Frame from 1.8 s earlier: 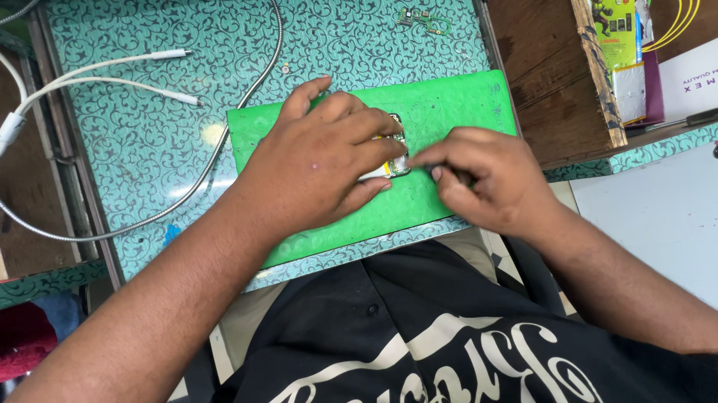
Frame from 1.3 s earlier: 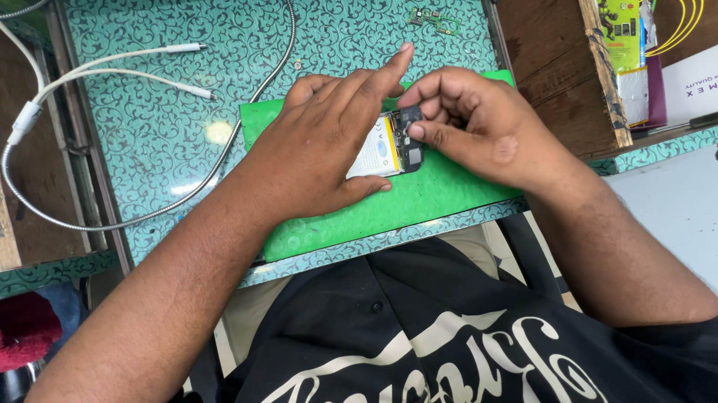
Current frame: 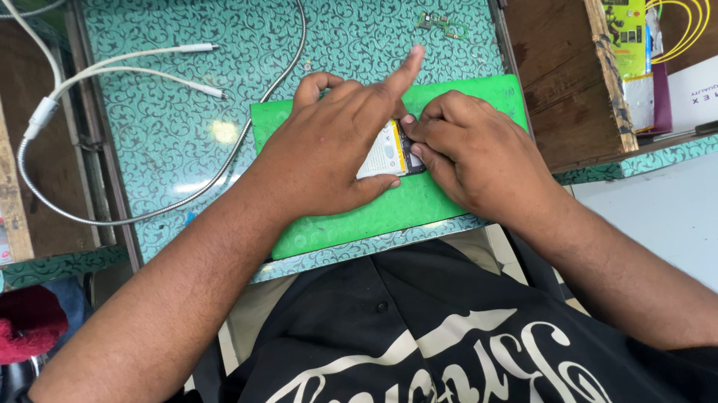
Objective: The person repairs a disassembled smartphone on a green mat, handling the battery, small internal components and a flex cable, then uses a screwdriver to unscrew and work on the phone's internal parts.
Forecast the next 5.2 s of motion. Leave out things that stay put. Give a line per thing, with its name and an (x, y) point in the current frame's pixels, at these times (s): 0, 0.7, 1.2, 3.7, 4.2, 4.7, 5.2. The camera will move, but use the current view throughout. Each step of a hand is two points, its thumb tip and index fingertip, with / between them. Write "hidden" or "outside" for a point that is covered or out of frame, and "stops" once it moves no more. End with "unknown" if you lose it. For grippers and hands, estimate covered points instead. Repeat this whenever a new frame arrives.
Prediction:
opened smartphone with white battery: (379, 154) (361, 145) (359, 134) (357, 153) stops
left hand: (393, 185)/(413, 56) (403, 177)/(410, 148) (402, 173)/(415, 142) unknown
right hand: (420, 158)/(409, 131) (450, 148)/(445, 141) (447, 152)/(441, 142) (429, 168)/(431, 140) (429, 173)/(426, 141) (447, 154)/(444, 127) (482, 132)/(457, 115)

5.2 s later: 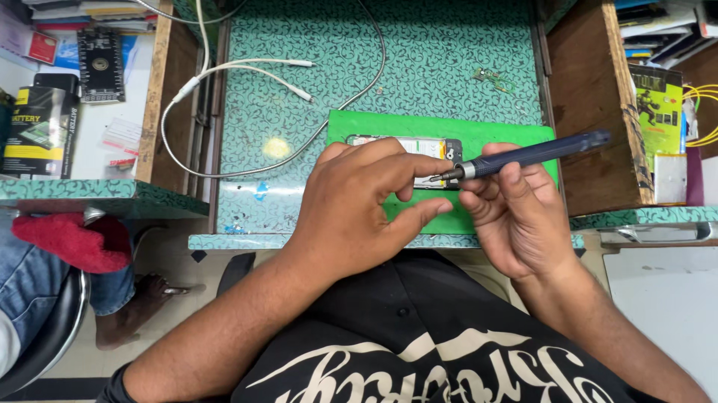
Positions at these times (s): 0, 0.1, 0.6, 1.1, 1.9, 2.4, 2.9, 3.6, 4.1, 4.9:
dark blue precision screwdriver: (525, 156) (519, 158) (519, 155) (572, 55) (540, 82) (559, 83) (555, 85) (556, 82) (575, 110) (557, 126)
opened smartphone with white battery: (413, 151) (413, 151) (413, 151) (413, 151) (413, 151) (413, 151) (413, 151) (413, 151) (413, 151) (433, 174)
left hand: (439, 203)/(441, 168) (434, 198)/(439, 169) (407, 177)/(411, 156) (374, 66)/(383, 66) (389, 84)/(386, 82) (438, 104)/(427, 89) (444, 108)/(447, 77) (441, 109)/(445, 77) (451, 158)/(468, 124) (428, 168)/(491, 103)
right hand: (515, 168)/(495, 152) (517, 168)/(494, 154) (518, 165)/(494, 153) (529, 68)/(593, 15) (512, 99)/(567, 47) (525, 94)/(568, 68) (526, 93)/(568, 67) (531, 91)/(574, 60) (515, 139)/(578, 102) (492, 164)/(545, 128)

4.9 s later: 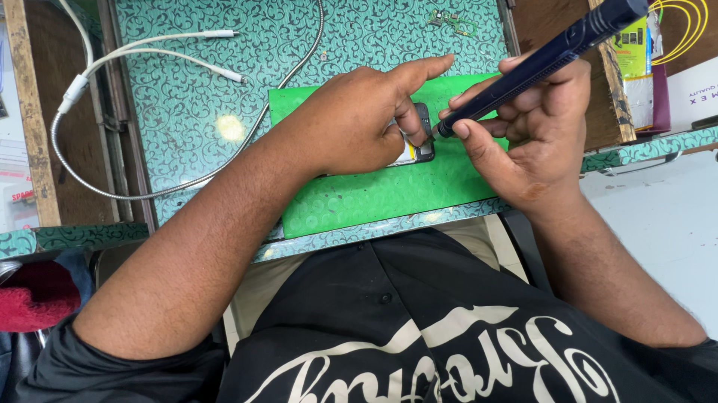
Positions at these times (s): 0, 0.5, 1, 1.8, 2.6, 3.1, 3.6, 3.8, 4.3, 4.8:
dark blue precision screwdriver: (530, 71) (512, 75) (492, 92) (433, 68) (503, 72) (497, 73) (498, 72) (498, 72) (507, 85) (483, 74)
left hand: (394, 138)/(454, 52) (386, 133)/(443, 48) (396, 127)/(445, 32) (417, 152)/(435, 96) (400, 171)/(455, 56) (400, 171)/(457, 58) (400, 172)/(456, 59) (401, 172)/(457, 60) (399, 170)/(455, 58) (398, 169)/(453, 42)
right hand: (463, 124)/(517, 75) (453, 131)/(499, 74) (449, 129)/(547, 41) (430, 126)/(484, 17) (480, 112)/(623, 40) (472, 116)/(610, 34) (474, 115)/(608, 41) (473, 119)/(602, 44) (455, 130)/(467, 71) (463, 113)/(462, 79)

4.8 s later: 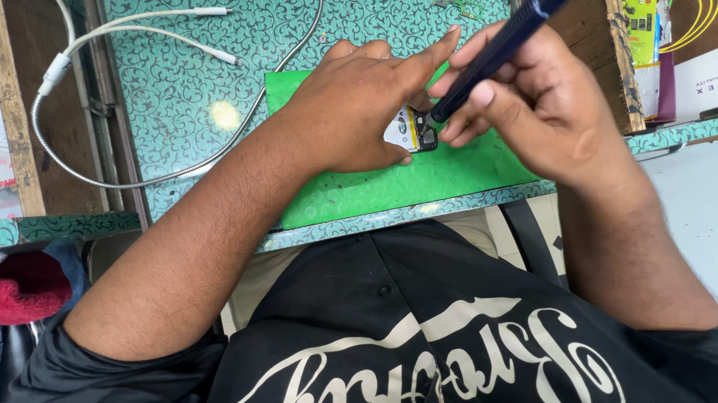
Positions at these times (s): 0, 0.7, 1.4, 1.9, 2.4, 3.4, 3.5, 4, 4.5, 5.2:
dark blue precision screwdriver: (491, 58) (510, 59) (491, 59) (518, 79) (524, 69) (520, 67) (524, 63) (481, 82) (497, 66) (497, 66)
left hand: (398, 158)/(459, 25) (398, 159)/(460, 29) (397, 160)/(454, 28) (399, 160)/(457, 25) (399, 161)/(456, 22) (397, 164)/(440, 15) (396, 163)/(437, 17) (397, 165)/(441, 16) (396, 165)/(438, 18) (398, 163)/(444, 21)
right hand: (469, 99)/(469, 63) (476, 92)/(484, 51) (466, 107)/(465, 69) (459, 116)/(471, 87) (457, 107)/(468, 80) (441, 115)/(461, 89) (447, 114)/(454, 89) (429, 131)/(442, 98) (455, 108)/(447, 89) (473, 94)/(462, 68)

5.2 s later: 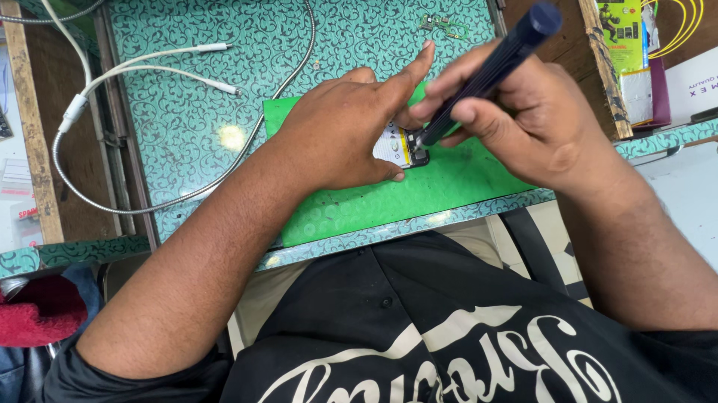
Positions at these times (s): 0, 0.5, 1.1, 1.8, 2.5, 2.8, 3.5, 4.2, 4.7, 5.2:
dark blue precision screwdriver: (479, 84) (500, 76) (487, 93) (493, 90) (491, 90) (494, 94) (599, 25) (569, 51) (573, 46) (574, 46)
opened smartphone with white battery: (387, 147) (387, 146) (388, 146) (388, 146) (387, 146) (387, 146) (386, 146) (403, 154) (389, 141) (360, 165)
left hand: (395, 178)/(430, 44) (394, 177)/(433, 50) (395, 177)/(431, 46) (394, 178)/(433, 45) (396, 177)/(434, 44) (395, 176)/(434, 45) (396, 176)/(433, 65) (395, 182)/(404, 129) (397, 175)/(403, 93) (407, 133)/(400, 131)
right hand: (458, 111)/(447, 88) (445, 111)/outside (457, 118)/(487, 10) (471, 98)/(482, 17) (467, 103)/(498, 51) (465, 107)/(501, 63) outside/(594, 23) (611, 2)/outside (613, 2)/outside (617, 2)/outside

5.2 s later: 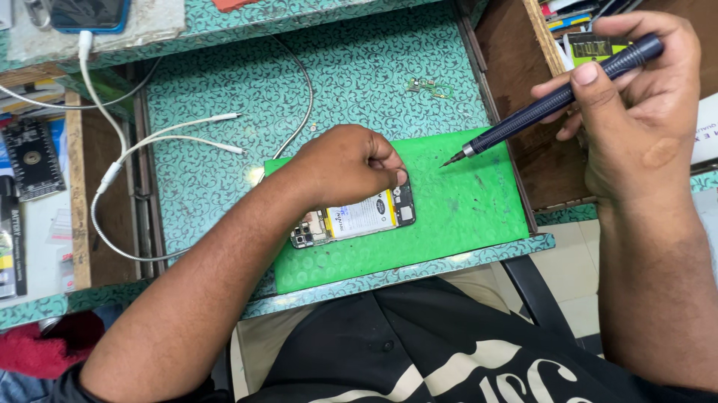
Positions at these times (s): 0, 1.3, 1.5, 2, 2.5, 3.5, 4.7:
dark blue precision screwdriver: (552, 103) (552, 103) (555, 103) (554, 102) (542, 107) (542, 109) (532, 118)
opened smartphone with white battery: (352, 215) (356, 213) (356, 213) (356, 213) (356, 213) (356, 213) (389, 207)
left hand: (401, 182)/(396, 179) (314, 85)/(314, 86) (329, 94)/(326, 94) (333, 94)/(330, 98) (367, 151)/(364, 140) (387, 172)/(389, 169) (393, 220)/(383, 190)
right hand: (584, 66)/(615, 43) (589, 68)/(606, 40) (590, 73)/(606, 47) (589, 76)/(602, 51) (578, 73)/(577, 73) (571, 80)/(601, 49) (561, 114)/(604, 66)

